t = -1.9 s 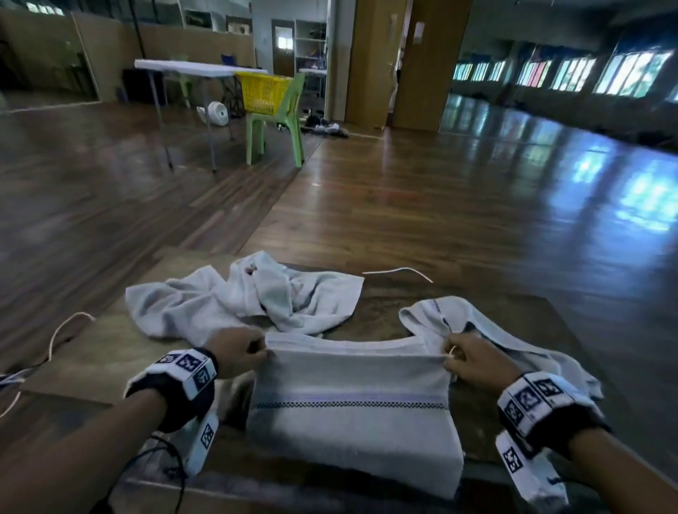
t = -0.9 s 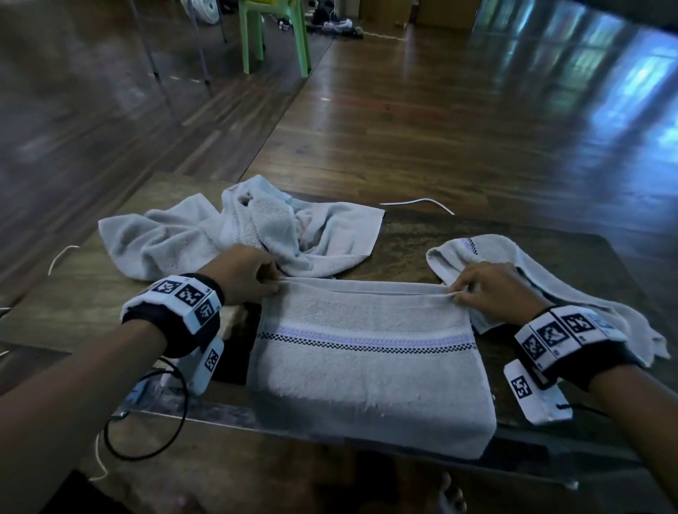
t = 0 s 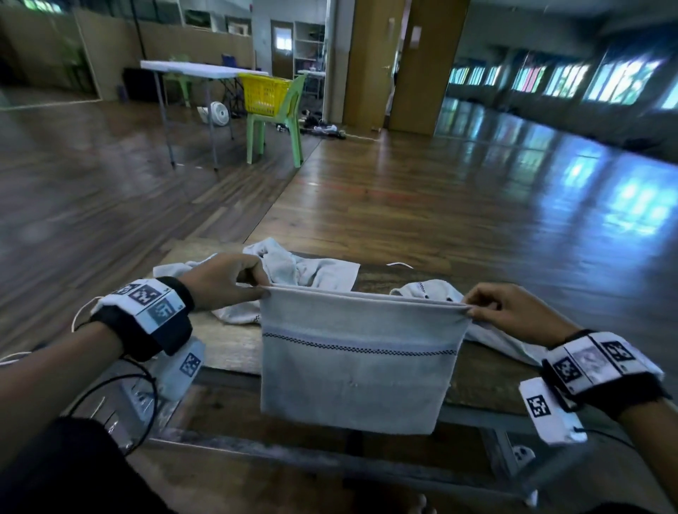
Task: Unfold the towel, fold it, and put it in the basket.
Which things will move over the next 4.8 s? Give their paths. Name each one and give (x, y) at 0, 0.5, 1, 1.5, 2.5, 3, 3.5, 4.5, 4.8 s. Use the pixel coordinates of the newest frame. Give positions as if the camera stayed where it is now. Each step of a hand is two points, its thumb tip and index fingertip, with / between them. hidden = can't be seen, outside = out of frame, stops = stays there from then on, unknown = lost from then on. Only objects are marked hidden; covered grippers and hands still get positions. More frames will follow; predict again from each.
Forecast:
white towel with checkered stripe: (358, 358) (370, 262) (357, 354) (350, 347) (361, 305) (353, 340) (355, 341) (361, 340) (312, 325)
left hand: (266, 293)/(264, 290) (275, 212)/(276, 210) (276, 333)/(273, 328) (281, 308)/(279, 305) (282, 308)/(282, 298) (284, 366)/(287, 363) (280, 361)/(279, 364) (284, 354)/(268, 357) (259, 302)/(249, 296)
right hand: (466, 313)/(463, 311) (490, 239)/(485, 235) (443, 350)/(441, 347) (416, 318)/(413, 316) (441, 325)/(440, 318) (432, 381)/(423, 377) (439, 380)/(434, 381) (295, 302)/(290, 299) (309, 270)/(308, 266)

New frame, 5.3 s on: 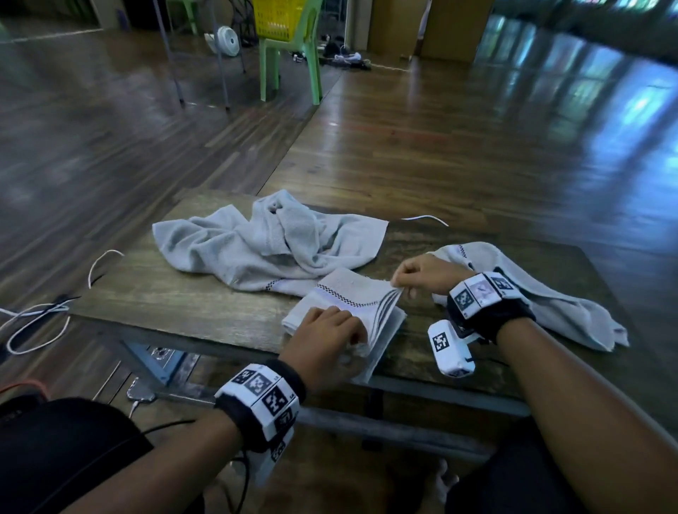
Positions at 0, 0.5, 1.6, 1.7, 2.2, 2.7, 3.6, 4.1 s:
white towel with checkered stripe: (350, 311) (344, 317) (397, 351) stops
left hand: (360, 364)/(361, 345) (360, 386)/(357, 364) (379, 341)/(370, 337) (370, 317)/(366, 302) (367, 302)/(366, 300) (367, 298)/(370, 294) (366, 304)/(367, 306) (357, 299)/(359, 302)
right hand: (393, 284)/(394, 288) (392, 314)/(399, 309) (431, 311)/(415, 310) (425, 314)/(422, 303) (427, 313)/(430, 306) (437, 308)/(438, 300) (433, 315)/(434, 312) (431, 307)/(434, 307)

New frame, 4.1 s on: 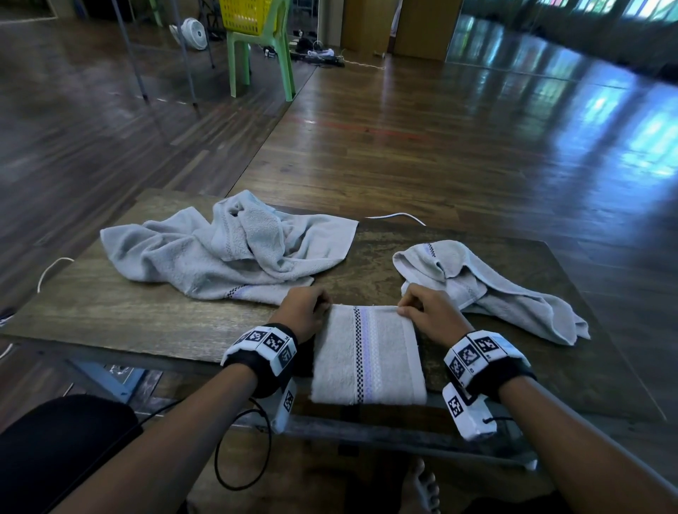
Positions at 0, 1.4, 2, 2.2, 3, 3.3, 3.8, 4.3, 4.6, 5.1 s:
white towel with checkered stripe: (368, 355) (368, 357) (363, 346) (342, 361) hidden hidden outside outside outside outside
left hand: (324, 304)/(326, 306) (329, 339)/(316, 356) (327, 327)/(328, 333) (299, 347)/(304, 339) outside unknown
right hand: (400, 308)/(403, 309) (403, 337)/(421, 364) (401, 335)/(395, 336) (383, 356)/(382, 349) outside outside outside outside outside outside

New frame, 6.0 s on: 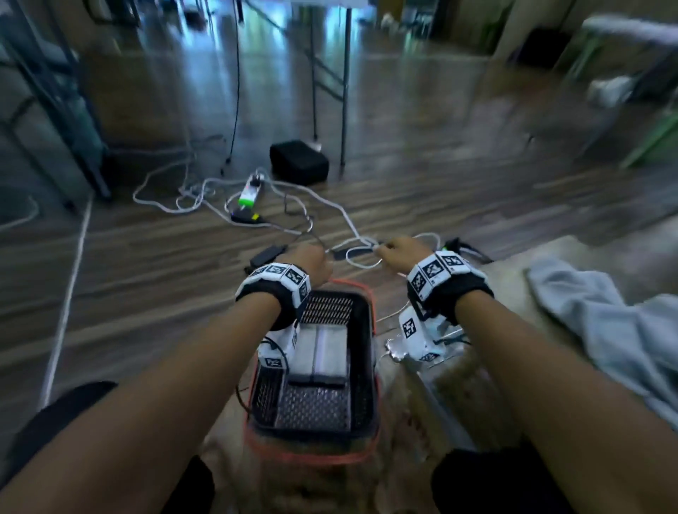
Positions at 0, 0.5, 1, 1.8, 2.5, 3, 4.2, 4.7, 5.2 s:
left hand: (331, 263)/(321, 263) (634, 240)/(574, 235) outside outside outside unknown
right hand: (374, 250)/(381, 268) outside outside outside unknown

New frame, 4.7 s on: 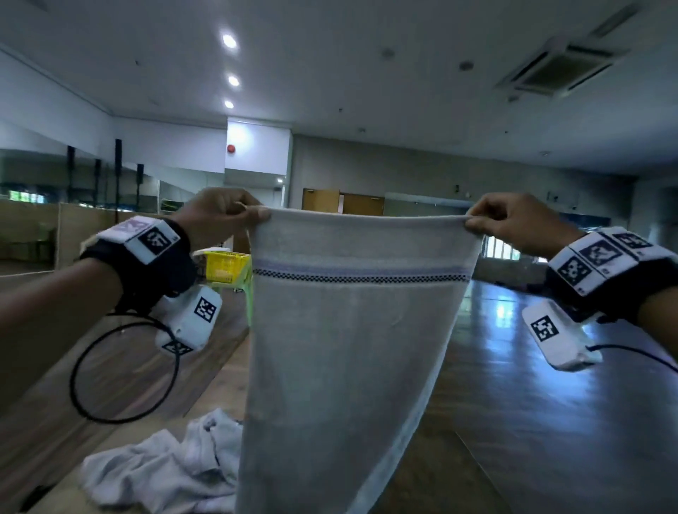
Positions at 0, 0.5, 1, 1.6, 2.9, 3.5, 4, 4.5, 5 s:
white towel with checkered stripe: (347, 360) (345, 309) (353, 349) (354, 340) outside outside outside outside outside
left hand: (268, 213)/(262, 219) (258, 134)/(250, 140) (283, 239)/(277, 244) (278, 262)/(272, 269) outside outside (279, 473)/(276, 474) (281, 484)/(281, 480) (280, 475)/(281, 469)
right hand: (464, 224)/(463, 223) (465, 154)/(464, 151) (432, 254)/(432, 254) (440, 262)/(439, 260) outside outside (404, 484)/(405, 485) (401, 493)/(401, 489) (404, 492)/(403, 490)

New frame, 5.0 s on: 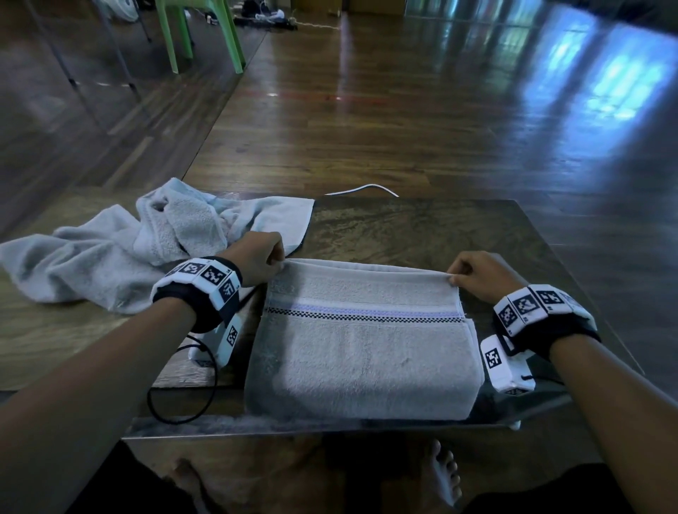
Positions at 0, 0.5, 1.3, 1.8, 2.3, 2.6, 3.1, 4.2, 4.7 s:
white towel with checkered stripe: (364, 339) (366, 356) (412, 156) (376, 344) (373, 321) (374, 308) (371, 308) (371, 326) (370, 333)
left hand: (279, 264)/(279, 259) (259, 280)/(265, 274) (218, 2)/outside (249, 359)/(248, 352) (278, 284)/(276, 279) (287, 260)/(286, 255) (286, 260)/(283, 256) (294, 269)/(297, 261) (291, 280)/(289, 267)
right hand: (449, 280)/(450, 280) (492, 310)/(487, 305) (651, 53)/(671, 46) (509, 382)/(511, 372) (477, 307)/(474, 304) (460, 275)/(457, 275) (451, 266)/(454, 274) (457, 299)/(453, 295) (465, 302)/(464, 297)

